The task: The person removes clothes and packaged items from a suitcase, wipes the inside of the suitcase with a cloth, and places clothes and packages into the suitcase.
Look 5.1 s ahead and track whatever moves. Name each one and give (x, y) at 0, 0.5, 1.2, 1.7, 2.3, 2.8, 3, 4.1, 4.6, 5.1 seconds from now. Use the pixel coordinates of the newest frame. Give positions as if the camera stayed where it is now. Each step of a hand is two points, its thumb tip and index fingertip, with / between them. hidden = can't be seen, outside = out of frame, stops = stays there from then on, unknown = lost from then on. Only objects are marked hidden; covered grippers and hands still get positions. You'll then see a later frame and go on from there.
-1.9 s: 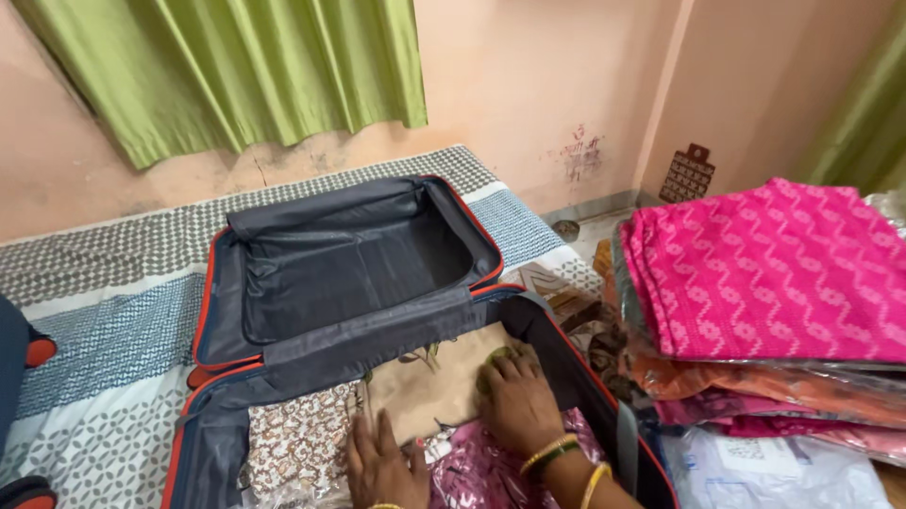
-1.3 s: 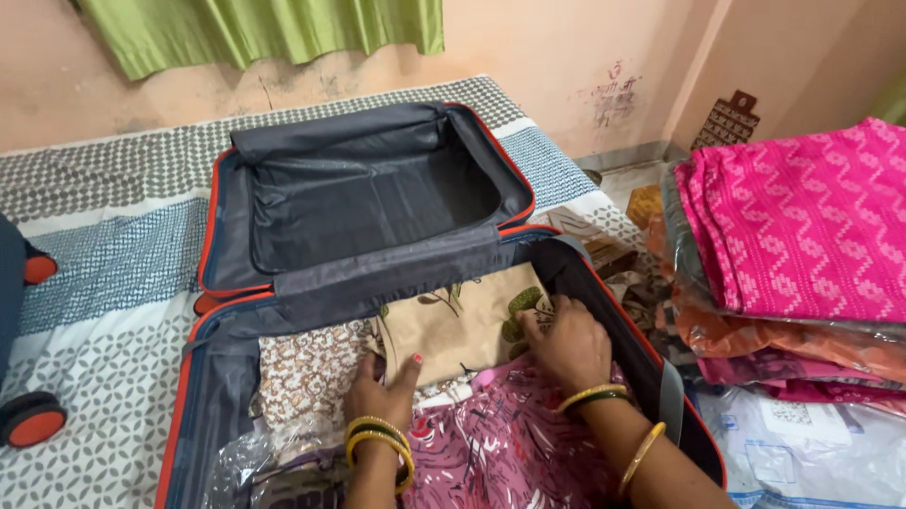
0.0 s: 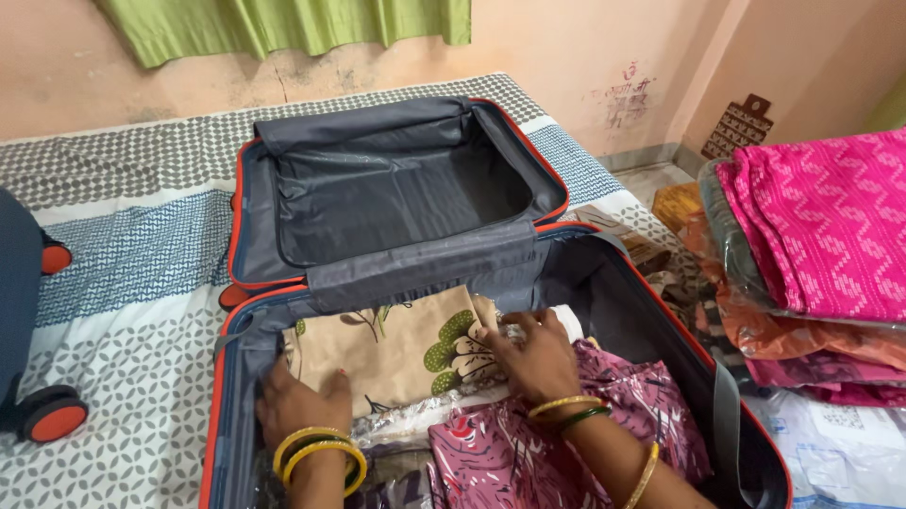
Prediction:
beige leaf-print folded cloth: (389, 353) (394, 357) (469, 289) (799, 176) (860, 203) (830, 207) stops
brown and white floral folded cloth: (389, 420) (389, 420) (389, 420) (389, 420) (389, 420) (389, 420) (389, 420) (400, 363) (410, 354) (418, 358)
left hand: (342, 375)/(281, 366) (327, 379)/(292, 374) (386, 285)/(371, 268) (713, 178)/(681, 136) (846, 209)/(836, 153) (849, 225)/(842, 178) (833, 236)/(822, 189) (357, 377)/(299, 353) (326, 363)/(295, 337) (369, 372)/(357, 349)
right hand: (486, 336)/(511, 321) (476, 360)/(478, 351) (590, 299)/(584, 274) outside outside (903, 196)/outside (899, 193)/outside (483, 345)/(514, 322) (517, 339)/(523, 320) (516, 355)/(507, 349)

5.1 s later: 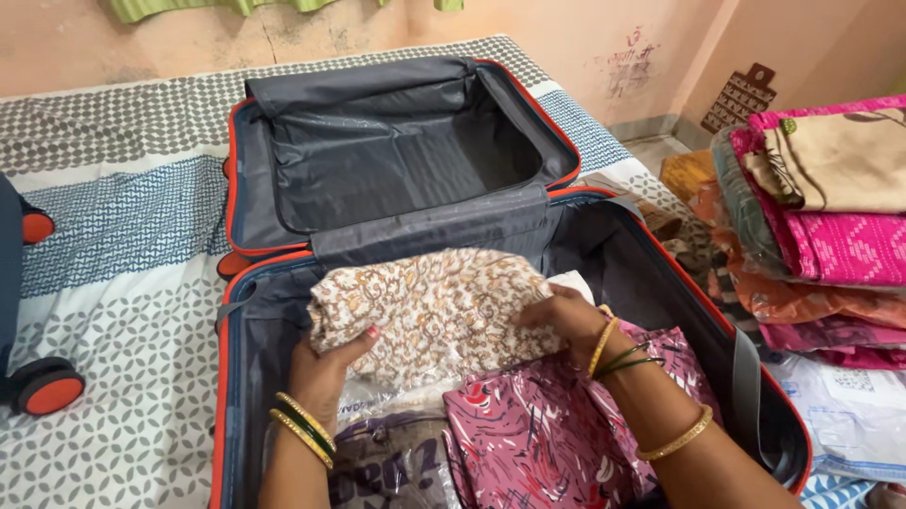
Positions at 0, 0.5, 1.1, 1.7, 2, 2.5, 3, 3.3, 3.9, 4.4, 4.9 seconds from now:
brown and white floral folded cloth: (429, 314) (431, 301) (679, 142) outside outside stops
off-white folded cloth: (572, 286) (572, 286) (572, 286) (572, 286) (572, 286) (572, 286) (572, 286) (537, 298) (527, 292) (476, 266) (463, 328)
white folded cloth: hidden hidden (383, 356) (383, 356) (383, 356) (383, 356) (383, 356) (383, 356) (383, 356) (383, 356) (383, 336)
left hand: (377, 330)/(363, 308) (378, 341)/(363, 318) (581, 166)/(575, 154) (858, 149)/(855, 80) (883, 189)/(893, 137) (711, 241)/(715, 193) (455, 348)/(442, 316) (468, 345)/(441, 303) (457, 334)/(445, 318) (417, 314)/(410, 297) (368, 301)/(336, 288)
right hand: (524, 313)/(514, 308) (527, 305)/(514, 267) (863, 152)/(837, 109) outside outside outside (575, 291)/(585, 254) (568, 304)/(582, 253) (566, 288)/(569, 268) (518, 243)/(507, 232) (479, 314)/(500, 273)

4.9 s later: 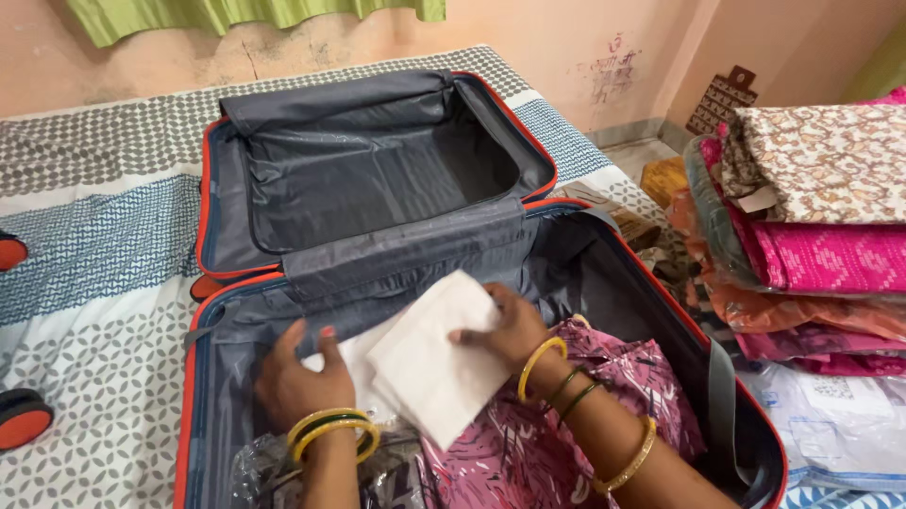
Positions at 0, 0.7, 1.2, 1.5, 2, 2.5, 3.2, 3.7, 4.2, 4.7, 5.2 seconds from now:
off-white folded cloth: (439, 356) (454, 344) (487, 296) (636, 226) outside outside outside stops
white folded cloth: (361, 365) (379, 368) (399, 338) (488, 249) (816, 117) (832, 144) (843, 198) stops
mauve patterned garment: (552, 431) (552, 431) (552, 431) (552, 431) (552, 431) (552, 431) (565, 402) (552, 401) (507, 364) (529, 303) (674, 177)
left hand: (345, 331)/(313, 319) (385, 360)/(333, 377) (397, 314)/(375, 313) (499, 237)/(446, 219) (794, 125)/(728, 77) (879, 173)/(861, 127) (497, 399)/(453, 351) (501, 448)/(481, 415) (474, 364)/(475, 343) (456, 286)/(487, 288) (642, 156)/(651, 136)
right hand: (455, 342)/(477, 299) (474, 339)/(487, 337) (508, 298)/(501, 275) (647, 233)/(630, 205) outside outside (586, 330)/(582, 294) (605, 388)/(579, 335) (577, 324)/(549, 329) (631, 243)/(635, 248) (870, 132)/(847, 136)

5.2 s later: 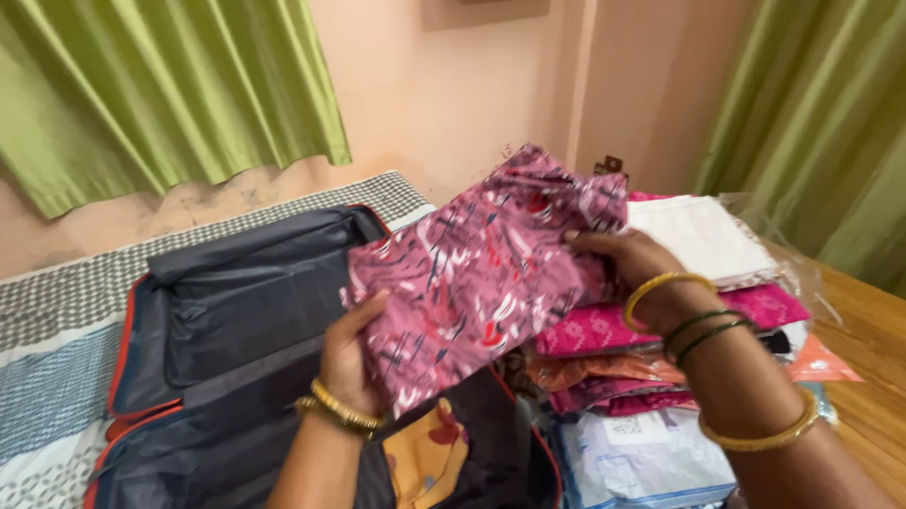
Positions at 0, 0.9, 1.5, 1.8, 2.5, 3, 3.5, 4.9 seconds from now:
mauve patterned garment: (478, 280) (650, 218) (663, 233) stops
red garment in clear packet: hidden (511, 230) (490, 230) (602, 193) (638, 214) stops
dark garment in clear packet: hidden hidden hidden hidden hidden outside (278, 493) (595, 441)
small yellow printed cloth: (426, 455) (426, 455) (426, 455) (426, 455) (426, 455) (412, 471) (308, 416) (672, 451)
left hand: (382, 292)/(408, 269) (487, 243)/(490, 235) (458, 264)/(453, 257) (574, 233)/(560, 219) (345, 440)/(341, 418) outside (279, 465)/(288, 443) (507, 433)/(500, 465)
right hand: (577, 239)/(567, 242) (714, 202)/(790, 144) (641, 193)/(636, 185) (675, 167)/(685, 137) (467, 345)/(466, 330) (441, 453)/(439, 439) (347, 426)/(323, 403) (648, 389)/(646, 350)

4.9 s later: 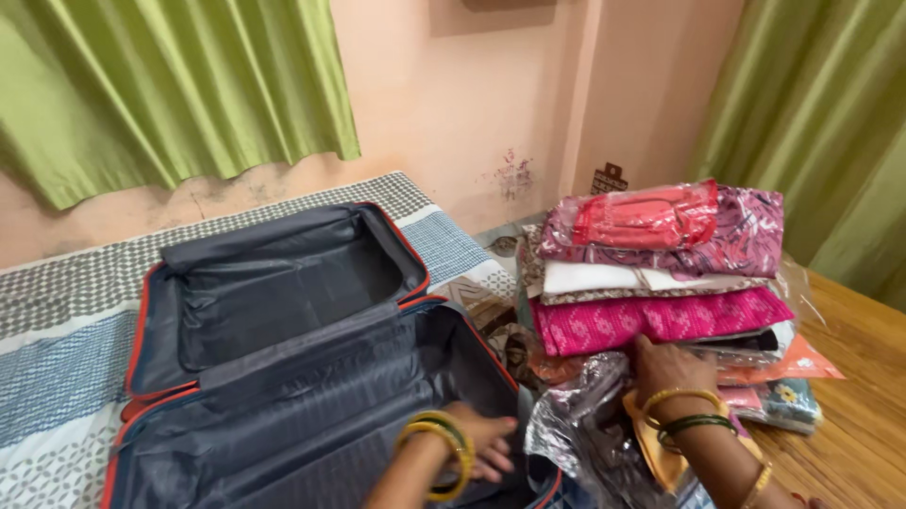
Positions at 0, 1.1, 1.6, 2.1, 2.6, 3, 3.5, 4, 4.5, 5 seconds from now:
brown and white wiping rag: (517, 346) (486, 313) (310, 252) (244, 348) (362, 267) (250, 360) (341, 309) (322, 335) (320, 334) (269, 369)
left hand: (512, 425)/(503, 455) (267, 335)/(255, 341) (254, 367)/(250, 375) (228, 335)/(194, 322) (242, 365)/(241, 353) (233, 346)/(233, 342) (243, 374)/(242, 349) (236, 336)/(236, 344) (265, 358)/(263, 366) (230, 407)/(228, 381)
right hand: (644, 384)/(643, 349) (500, 334)/(502, 327) (345, 260)/(333, 237) (226, 391)/(217, 394) (376, 279)/(382, 270) (297, 371)/(302, 361) (313, 343)/(314, 338) (333, 334)/(335, 327) (327, 329)/(332, 327) (289, 420)/(284, 408)

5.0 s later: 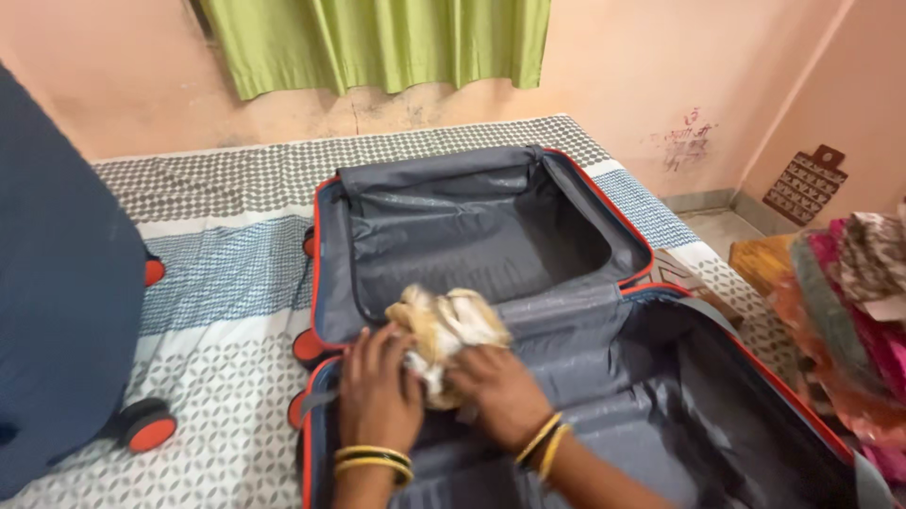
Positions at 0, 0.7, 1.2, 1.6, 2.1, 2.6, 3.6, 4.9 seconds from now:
brown and white wiping rag: (446, 332) (431, 427) (584, 436) outside outside (499, 460) (587, 458) hidden
left hand: (411, 372)/(410, 342) (400, 397)/(402, 391) (431, 443)/(424, 422) (443, 450)/(440, 443) (499, 479)/(482, 412) (473, 473)/(464, 410) (489, 468)/(463, 415) outside/(895, 228)
right hand: (466, 399)/(459, 381) (419, 491)/(415, 450) (610, 481)/(632, 465) (593, 481)/(603, 464) outside/(703, 498) outside/(480, 472) (596, 494)/(606, 454) outside

